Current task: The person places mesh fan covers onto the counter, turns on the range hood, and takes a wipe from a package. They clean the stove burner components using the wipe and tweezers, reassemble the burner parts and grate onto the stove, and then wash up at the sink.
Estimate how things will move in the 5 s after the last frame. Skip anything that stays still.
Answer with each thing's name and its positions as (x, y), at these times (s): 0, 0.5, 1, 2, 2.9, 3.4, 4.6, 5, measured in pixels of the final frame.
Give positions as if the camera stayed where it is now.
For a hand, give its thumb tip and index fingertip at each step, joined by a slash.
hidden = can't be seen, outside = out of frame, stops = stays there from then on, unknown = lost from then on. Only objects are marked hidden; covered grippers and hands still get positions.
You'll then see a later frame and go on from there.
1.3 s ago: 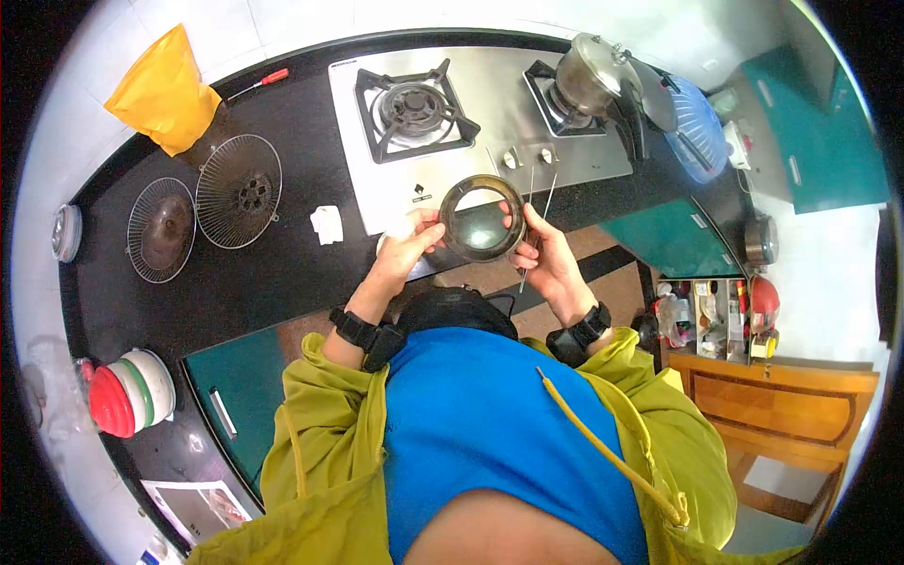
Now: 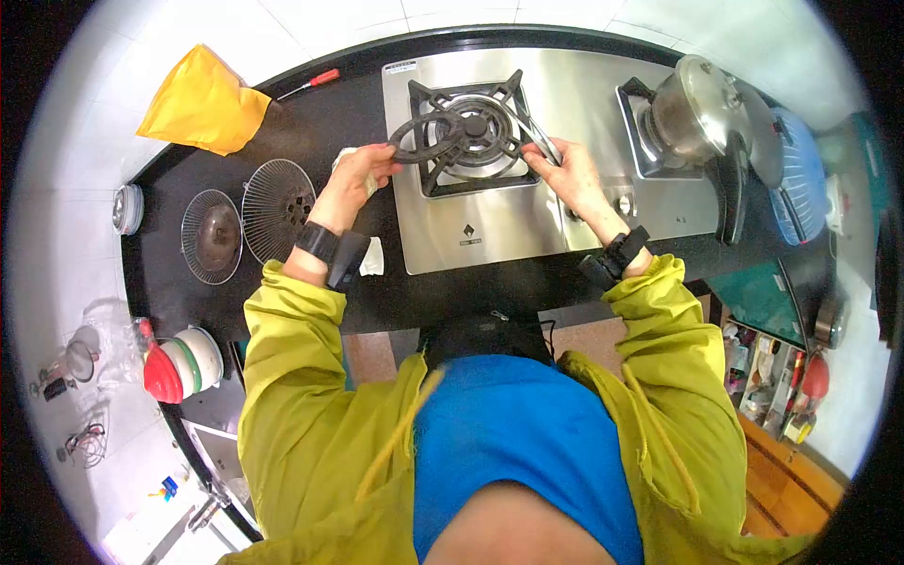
black ring-shaped burner grate: (428, 137) (462, 123) (472, 120) (474, 126) stops
metal tweezers: (538, 138) (513, 103) (530, 108) (520, 112) (467, 209) (355, 261) (319, 245) (319, 249)
large wire fan cover with perforated hub: (280, 212) (280, 212) (280, 212) (280, 212) (280, 212) (280, 212) (282, 232) (283, 243)
left hand: (390, 144)/(391, 142) (426, 130)/(420, 125) (439, 118)/(430, 111) (440, 125)/(434, 115) (361, 229)/(356, 221) (284, 342)/(279, 337) (196, 254)/(195, 247) (198, 318)/(194, 309)
right hand: (529, 154)/(529, 148) (503, 123)/(510, 122) (512, 127)/(519, 126) (512, 128)/(520, 134) (468, 229)/(455, 216) (350, 288)/(353, 281) (310, 264)/(313, 253) (309, 269)/(314, 260)

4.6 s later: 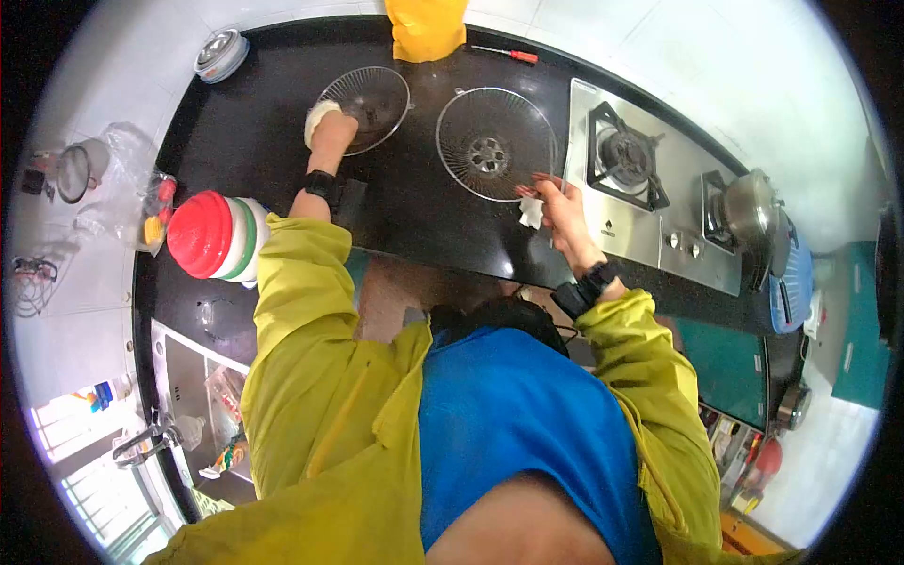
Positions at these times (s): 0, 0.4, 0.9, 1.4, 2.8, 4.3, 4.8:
metal tweezers: (557, 169) (539, 175) (473, 213) (411, 366) outside (283, 471) (240, 520)
large wire fan cover with perforated hub: (496, 144) (479, 155) (402, 221) (383, 221) stops
small white wipe piece: hidden hidden hidden hidden hidden (272, 491) (257, 536)
left hand: (347, 116)/(339, 111) (351, 168)/(347, 157) (385, 369)/(379, 358) (365, 475)/(360, 464) outside (294, 511)/(278, 509) (252, 540)/(250, 538)
right hand: (541, 180)/(533, 174) (519, 187)/(516, 183) (458, 236)/(453, 235) (403, 393)/(404, 379) outside (292, 485)/(295, 482) (249, 530)/(255, 527)

